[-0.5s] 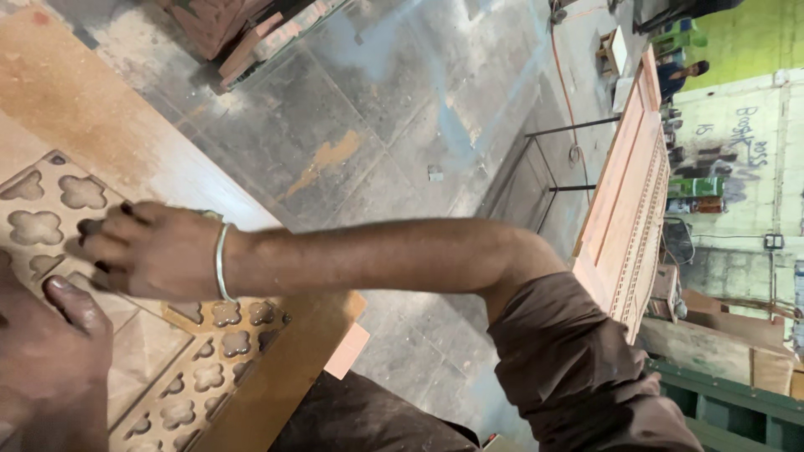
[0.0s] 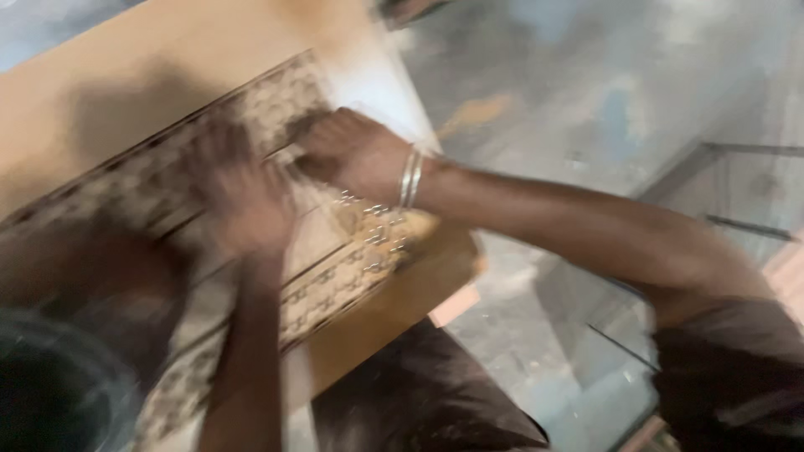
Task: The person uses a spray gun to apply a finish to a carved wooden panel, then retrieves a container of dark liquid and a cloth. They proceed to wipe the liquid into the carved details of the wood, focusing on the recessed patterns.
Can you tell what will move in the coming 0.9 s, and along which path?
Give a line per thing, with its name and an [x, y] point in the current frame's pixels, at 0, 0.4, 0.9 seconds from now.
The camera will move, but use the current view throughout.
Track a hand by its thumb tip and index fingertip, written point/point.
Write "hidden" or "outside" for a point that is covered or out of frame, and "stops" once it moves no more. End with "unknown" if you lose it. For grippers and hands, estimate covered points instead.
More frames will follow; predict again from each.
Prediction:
small dark wiping cloth: [305, 133] [299, 150] [304, 131]
right hand: [315, 181]/[309, 174] [317, 173]/[304, 161] [323, 149]/[303, 134]

